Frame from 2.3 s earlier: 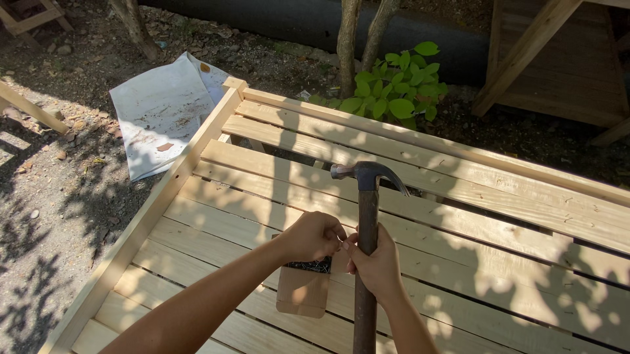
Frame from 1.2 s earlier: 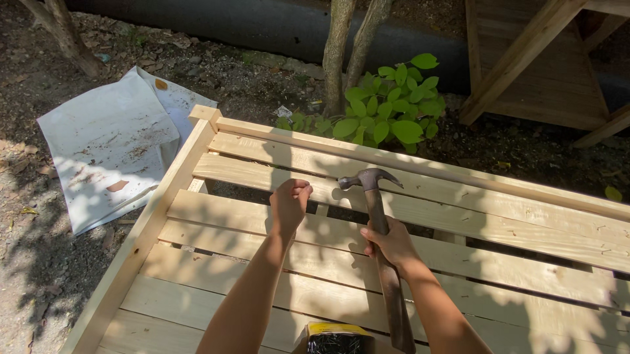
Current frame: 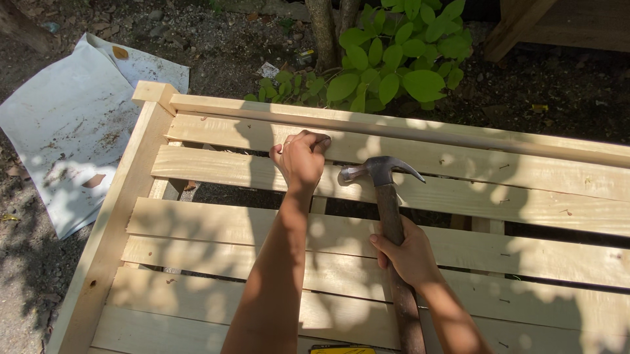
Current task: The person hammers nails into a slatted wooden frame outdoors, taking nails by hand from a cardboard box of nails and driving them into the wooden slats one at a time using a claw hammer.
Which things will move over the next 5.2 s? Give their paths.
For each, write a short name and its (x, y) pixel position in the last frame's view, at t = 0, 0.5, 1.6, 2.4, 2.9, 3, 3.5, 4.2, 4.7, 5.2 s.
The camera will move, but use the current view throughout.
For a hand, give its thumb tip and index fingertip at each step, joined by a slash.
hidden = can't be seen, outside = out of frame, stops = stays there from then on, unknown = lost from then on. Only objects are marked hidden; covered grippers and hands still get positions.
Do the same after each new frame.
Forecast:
claw hammer: (394, 236) (397, 223) (385, 188) (388, 204) (425, 252) (433, 276) (411, 341) (418, 338) (430, 318) (429, 264)
small steel nail: hidden hidden hidden hidden hidden hidden hidden hidden (382, 322) (312, 190)
left hand: (326, 141)/(326, 142) (330, 140)/(330, 143) (322, 138)/(327, 128) (309, 138)/(315, 120) (328, 218)/(335, 213) (338, 271)/(348, 269) (338, 330)/(339, 333) (344, 353)/(342, 348) (371, 322)/(364, 320) (312, 190)/(306, 188)
right hand: (372, 237)/(381, 236) (378, 215)/(383, 223) (368, 181)/(381, 180) (372, 196)/(388, 199) (404, 232)/(410, 243) (409, 259)/(415, 269) (390, 327)/(394, 337) (389, 344)/(399, 333) (394, 317)/(406, 297) (403, 254)/(412, 249)

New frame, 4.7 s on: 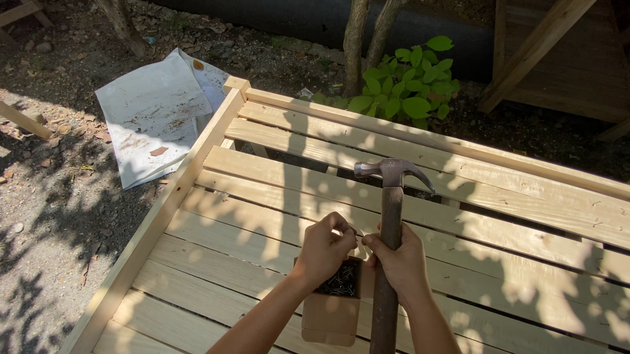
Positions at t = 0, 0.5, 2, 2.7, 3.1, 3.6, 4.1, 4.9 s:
claw hammer: (390, 241) (397, 222) (379, 222) (378, 222) (379, 222) (379, 222) (378, 217) (369, 205)
small steel nail: (358, 235) (324, 168) (335, 167) stops
left hand: (352, 233)/(347, 235) (323, 167)/(319, 167) (331, 165)/(332, 167) (332, 165)/(333, 168) (332, 167)/(332, 167) (336, 165)/(335, 166) stops
right hand: (367, 237)/(376, 229) (380, 214)/(387, 213) (366, 211)/(371, 213) (365, 210)/(370, 213) (365, 210)/(370, 212) (365, 211)/(370, 213) (366, 203)/(370, 209) (356, 196)/(368, 198)

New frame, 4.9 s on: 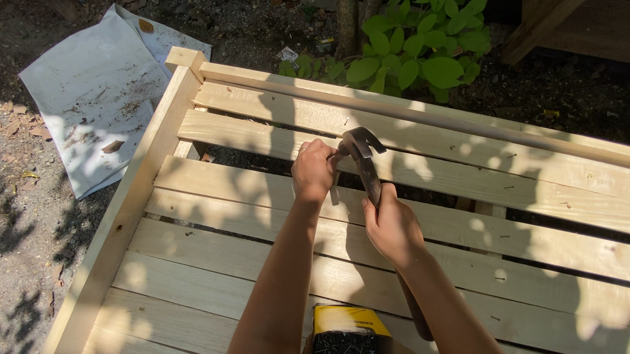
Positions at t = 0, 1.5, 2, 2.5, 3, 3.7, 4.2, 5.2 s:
claw hammer: (382, 208) (377, 204) (410, 259) (417, 294) (412, 316) (418, 316) (432, 301) (394, 256)
small steel nail: hidden hidden hidden hidden hidden hidden (317, 246) (321, 195)
left hand: (337, 156)/(336, 154) (319, 152)/(324, 139) (316, 159)/(328, 146) (307, 236)/(309, 226) (336, 304)/(338, 302) (334, 305)/(338, 303) (316, 250)/(318, 240) (317, 192)/(315, 194)
right hand: (365, 199)/(380, 198) (360, 196)/(375, 197) (393, 251)/(401, 248) (391, 275)/(401, 276) (388, 316)/(401, 308) (396, 311)/(406, 307) (403, 300)/(409, 288) (375, 248)/(379, 248)

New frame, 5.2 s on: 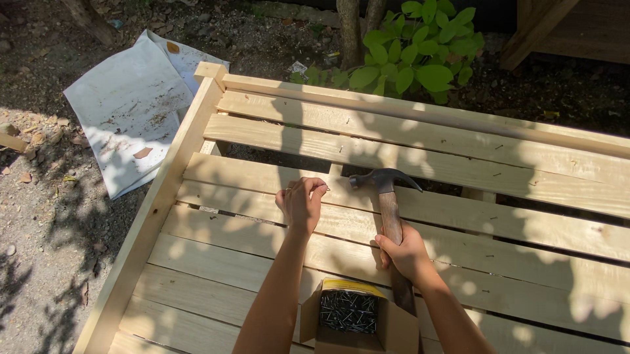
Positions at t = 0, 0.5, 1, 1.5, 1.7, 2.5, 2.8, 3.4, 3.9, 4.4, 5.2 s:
claw hammer: (395, 244) (393, 237) (394, 240) (392, 237) (391, 237) (390, 238) (391, 238) (380, 222) (376, 220) (379, 213) (384, 213)
small steel nail: (327, 189) (318, 159) (320, 159) (329, 177) (329, 176) (332, 177) stops
pale wooden slat: (379, 197) (376, 191) (378, 185) stops
left hand: (323, 186)/(322, 188) (320, 160)/(316, 157) (319, 158)/(317, 157) (328, 174)/(327, 175) (329, 175)/(328, 173) (331, 175)/(330, 173) (335, 177)/(332, 176) (334, 177)/(330, 176) (321, 175)/(319, 162) (320, 177)/(321, 165) (316, 178)/(316, 166)
right hand: (377, 237)/(381, 237) (376, 240)/(382, 241) (377, 240)/(382, 243) (376, 236)/(381, 238) (376, 236)/(382, 237) (375, 236)/(380, 236) (376, 236)/(382, 237) (362, 216)/(376, 213) (358, 208)/(371, 203) (363, 205)/(375, 200) (367, 205)/(380, 204)

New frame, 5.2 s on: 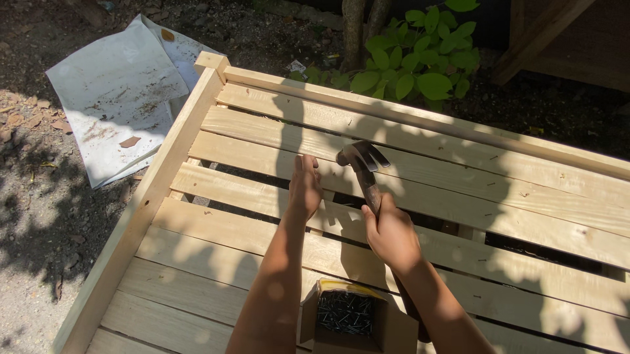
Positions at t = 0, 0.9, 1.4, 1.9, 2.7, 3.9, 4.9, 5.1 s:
claw hammer: (381, 216) (409, 269) (420, 274) (427, 273) (378, 262) (375, 268) stops
small steel nail: hidden hidden hidden (331, 245) (305, 216) (313, 206) stops
left hand: (313, 179)/(314, 167) (345, 282)/(346, 283) (338, 282)/(340, 285) (331, 248)/(328, 246) (303, 214)/(306, 210) (312, 203)/(313, 201) (313, 207)/(314, 206) (314, 208)/(313, 207)
right hand: (365, 208)/(377, 208) (391, 264)/(401, 259) (402, 270)/(410, 267) (407, 261)/(412, 269) (366, 233)/(367, 241) (363, 243)/(364, 248) (364, 243)/(367, 252) (365, 243)/(367, 253)

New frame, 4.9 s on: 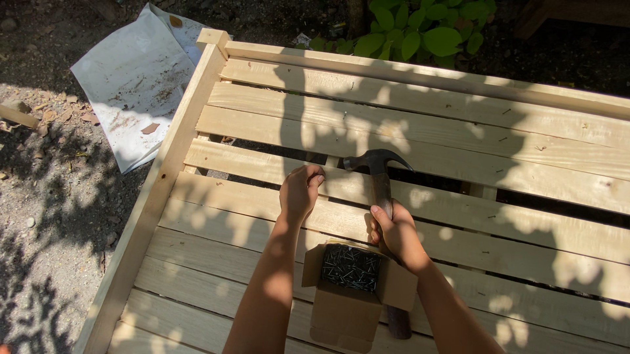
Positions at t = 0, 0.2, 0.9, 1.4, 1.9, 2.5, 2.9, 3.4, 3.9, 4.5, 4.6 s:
claw hammer: (387, 231) (387, 231) (387, 232) (390, 224) (386, 221) (392, 210) (393, 211) (388, 220) (395, 221) (406, 241) (405, 242)
left hand: (320, 175)/(322, 174) (322, 176)/(321, 175) (325, 181)/(323, 180) (325, 181)/(324, 181) (325, 182)/(323, 182) (312, 174)/(304, 157) (307, 169)/(307, 158) (301, 165)/(307, 153) (328, 176)/(311, 158) (333, 177)/(326, 178) (333, 180)/(326, 174)
right hand: (373, 207)/(375, 216) (373, 208)/(376, 217) (372, 208)/(374, 217) (370, 219)/(378, 211) (366, 213)/(376, 207) (373, 207)/(383, 203) (371, 211)/(381, 205) (365, 210)/(378, 206) (380, 214)/(388, 212) (389, 231)/(390, 225) (388, 230)/(390, 222)

